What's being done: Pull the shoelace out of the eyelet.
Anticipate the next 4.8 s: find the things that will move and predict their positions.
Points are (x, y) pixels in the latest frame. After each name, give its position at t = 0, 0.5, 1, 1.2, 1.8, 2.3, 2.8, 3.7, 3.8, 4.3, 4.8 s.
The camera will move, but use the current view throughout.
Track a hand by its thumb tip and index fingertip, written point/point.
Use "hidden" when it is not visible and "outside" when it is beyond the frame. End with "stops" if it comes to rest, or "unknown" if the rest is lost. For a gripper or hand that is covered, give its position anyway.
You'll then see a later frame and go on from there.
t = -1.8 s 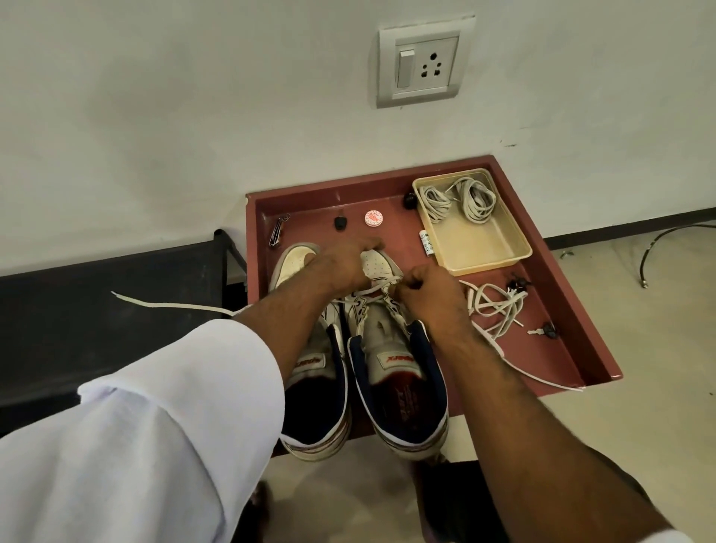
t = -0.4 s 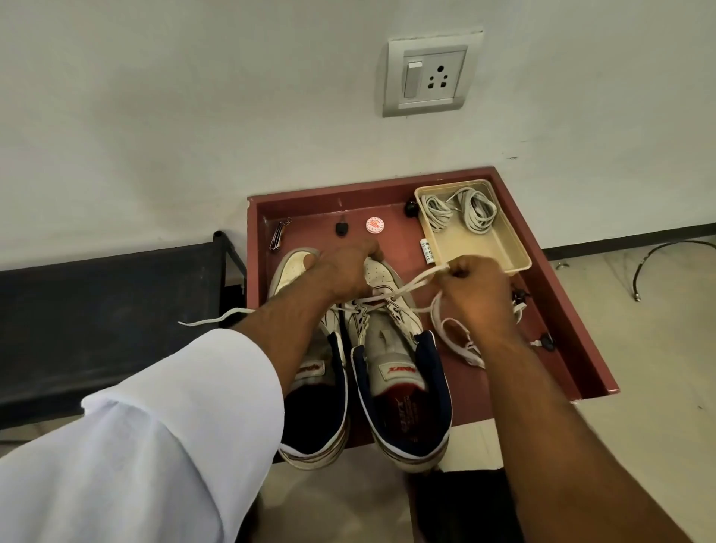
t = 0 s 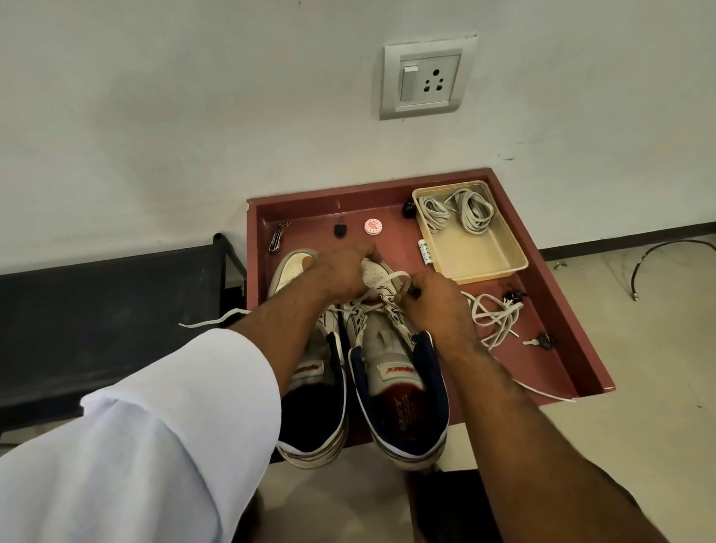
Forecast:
white shoelace: (392, 286) (391, 301) (394, 301) (438, 291) (406, 299) (461, 287) (391, 302) (379, 305) (377, 305) (299, 253) (359, 279)
left hand: (369, 289)/(381, 262) (379, 296)/(380, 260) (377, 294)/(380, 260) (375, 294)/(381, 260) (376, 296)/(379, 260) (375, 295)/(380, 261) (376, 295)/(379, 260) (363, 291)/(358, 282) (362, 288)/(364, 289) (234, 246)/(221, 246) (349, 300)/(347, 295)
right hand: (397, 294)/(402, 301) (400, 295)/(409, 292) (414, 289)/(412, 298) (474, 261)/(476, 261) (423, 280)/(414, 277) (533, 248)/(527, 246) (414, 287)/(415, 297) (372, 329)/(409, 332) (377, 326)/(405, 332) (388, 327)/(404, 337) (389, 320)/(386, 306)

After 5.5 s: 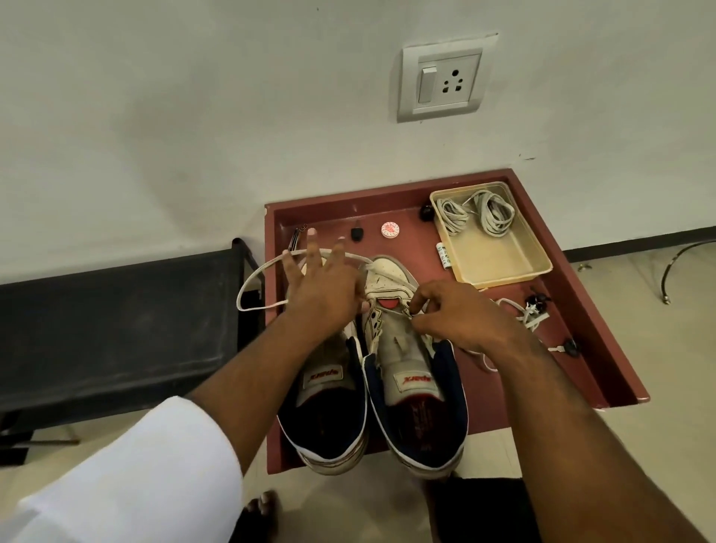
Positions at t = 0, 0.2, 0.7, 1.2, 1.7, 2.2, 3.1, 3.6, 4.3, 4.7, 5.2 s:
white shoelace: (274, 263) (343, 285) (281, 260) (341, 297) (436, 289) (346, 256) (328, 271) (308, 250) (320, 250) (349, 261) (312, 297)
left hand: (369, 306)/(365, 296) (327, 291)/(327, 288) (371, 302)/(362, 294) (321, 295)/(315, 266) (357, 301)/(347, 298) (331, 287)/(331, 281) (304, 270)/(317, 259) (331, 271)/(334, 285) (341, 280)/(344, 292) (326, 268)/(325, 282) (300, 249)/(308, 247)
right hand: (411, 322)/(409, 315) (410, 325)/(408, 316) (408, 322)/(408, 312) (413, 308)/(421, 312) (479, 295)/(480, 300) (399, 328)/(406, 303) (336, 278)/(316, 301) (355, 266)/(342, 230) (386, 221)/(377, 213) (360, 281)/(351, 269) (314, 325)/(295, 311)

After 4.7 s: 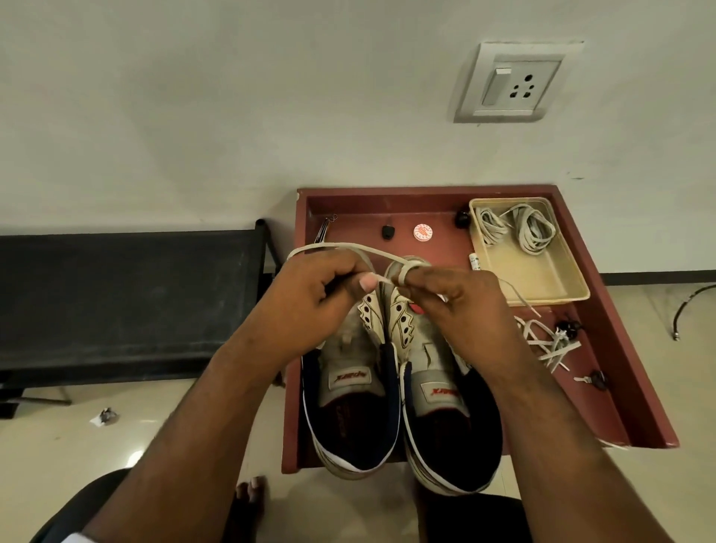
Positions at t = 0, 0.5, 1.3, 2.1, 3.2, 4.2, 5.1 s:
white shoelace: (397, 265) (359, 301) (365, 301) (378, 314) (442, 228) (385, 262) (392, 272)
left hand: (376, 271)/(371, 285) (351, 247)/(359, 246) (372, 263)/(373, 265) (378, 260)/(365, 268) (395, 292)/(395, 299) (371, 262)/(371, 257) (385, 271)/(382, 267)
right hand: (404, 288)/(395, 273) (359, 331)/(340, 313) (369, 325)/(357, 328) (388, 331)/(361, 322) (447, 235)/(429, 223) (396, 286)/(374, 289) (401, 293)/(408, 317)

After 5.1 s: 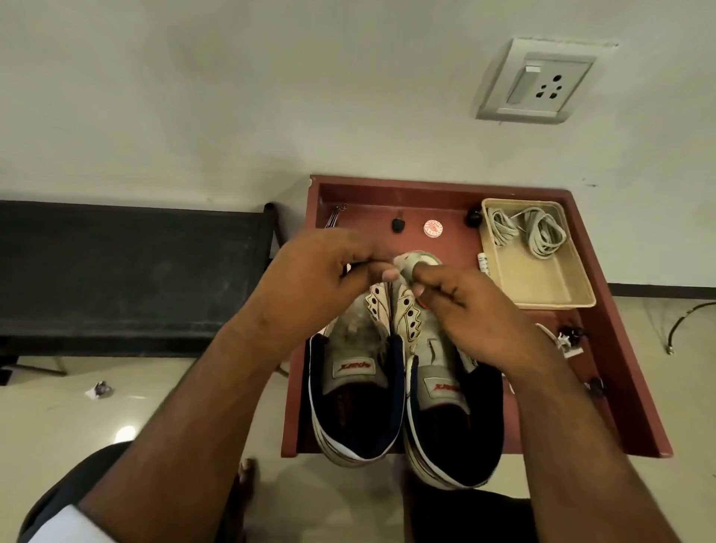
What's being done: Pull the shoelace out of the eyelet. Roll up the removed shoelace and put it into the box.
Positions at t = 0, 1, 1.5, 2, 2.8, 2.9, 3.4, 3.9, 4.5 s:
white shoelace: (407, 265) (432, 256) (441, 267) (471, 270) (554, 282) (546, 292) (536, 287) (552, 284) (552, 284)
white shoelace: (562, 344) (562, 344) (562, 344) (562, 344) (562, 344) (562, 344) (562, 344) (562, 344) (652, 428)
left hand: (401, 264)/(397, 260) (405, 264)/(415, 262) (412, 268)/(416, 293) (458, 261)/(473, 270) (486, 310)/(476, 309) (487, 312)/(481, 307) (492, 320)/(484, 303) (492, 321)/(480, 313) (488, 311)/(489, 298)
right hand: (413, 287)/(419, 311) (448, 263)/(421, 254) (462, 262)/(460, 261) (479, 262)/(466, 247) (558, 273)/(545, 267) (549, 281)/(536, 274) (552, 285)/(534, 259) (555, 317)/(543, 311) (548, 338)/(541, 319)

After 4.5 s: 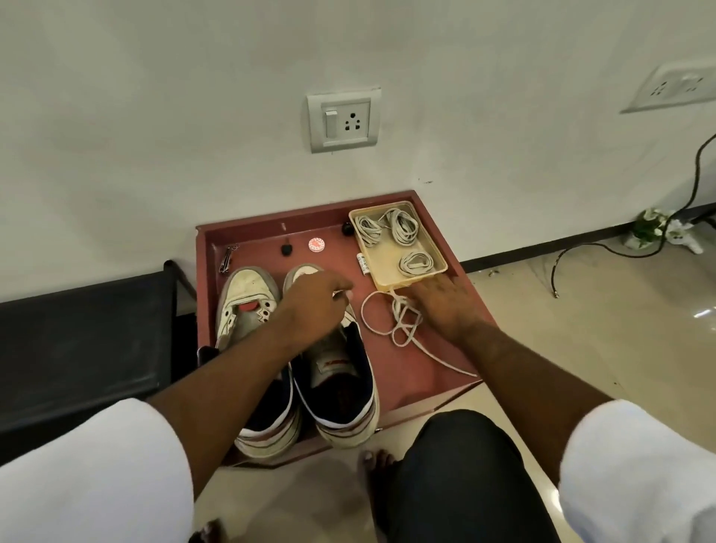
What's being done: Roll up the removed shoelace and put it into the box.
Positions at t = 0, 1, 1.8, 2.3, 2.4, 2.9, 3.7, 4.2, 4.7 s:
white shoelace: (401, 318) (314, 314) (291, 292) (307, 286) (299, 293) (277, 304) (283, 306) (330, 226) (300, 299)
left hand: (347, 291)/(351, 282) (276, 296)/(273, 260) (257, 265)/(258, 247) (273, 287)/(266, 296) (257, 273)/(252, 283) (225, 241)/(219, 243) (248, 265)/(243, 272) (278, 288)/(270, 313) (247, 258)/(254, 272)
right hand: (413, 302)/(407, 290) (275, 276)/(274, 283) (276, 300)/(265, 302) (295, 274)/(285, 260) (288, 294)/(278, 280) (254, 313)/(242, 310) (270, 311)/(258, 308) (298, 231)/(284, 211) (261, 290)/(233, 286)

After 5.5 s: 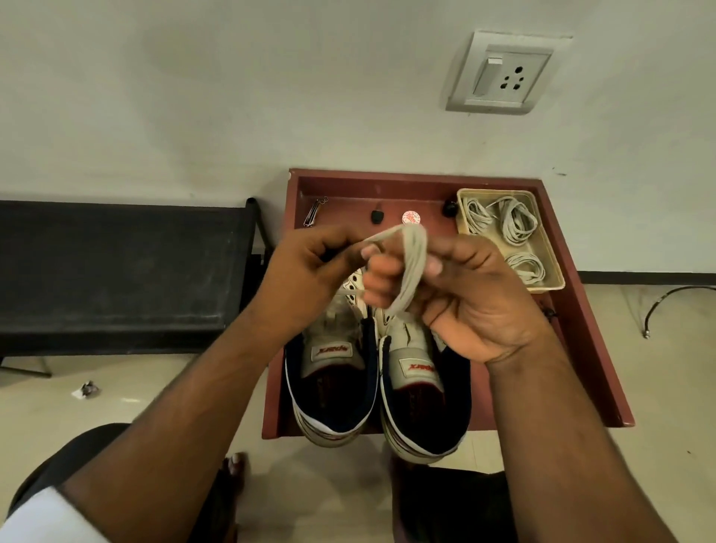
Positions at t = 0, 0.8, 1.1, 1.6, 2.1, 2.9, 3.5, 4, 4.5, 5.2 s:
white shoelace: (412, 260) (448, 253) (490, 199) (399, 284) (402, 236) (395, 290) (382, 263) (516, 255) (488, 267) (494, 270)
left hand: (374, 243)/(376, 253) (379, 240)/(387, 245) (404, 271)/(403, 276) (362, 228)/(366, 227) (388, 278)/(388, 272) (391, 279)/(387, 253) (398, 246)/(379, 257) (424, 279)/(427, 259) (460, 267)/(465, 249) (459, 243)/(475, 230)
right hand: (413, 266)/(380, 246) (447, 257)/(414, 233) (485, 207)/(486, 178) (404, 291)/(373, 280) (401, 246)/(388, 233) (386, 272)/(379, 281) (389, 283)/(382, 246) (521, 247)/(516, 238) (495, 261)/(493, 261) (524, 219)/(527, 231)

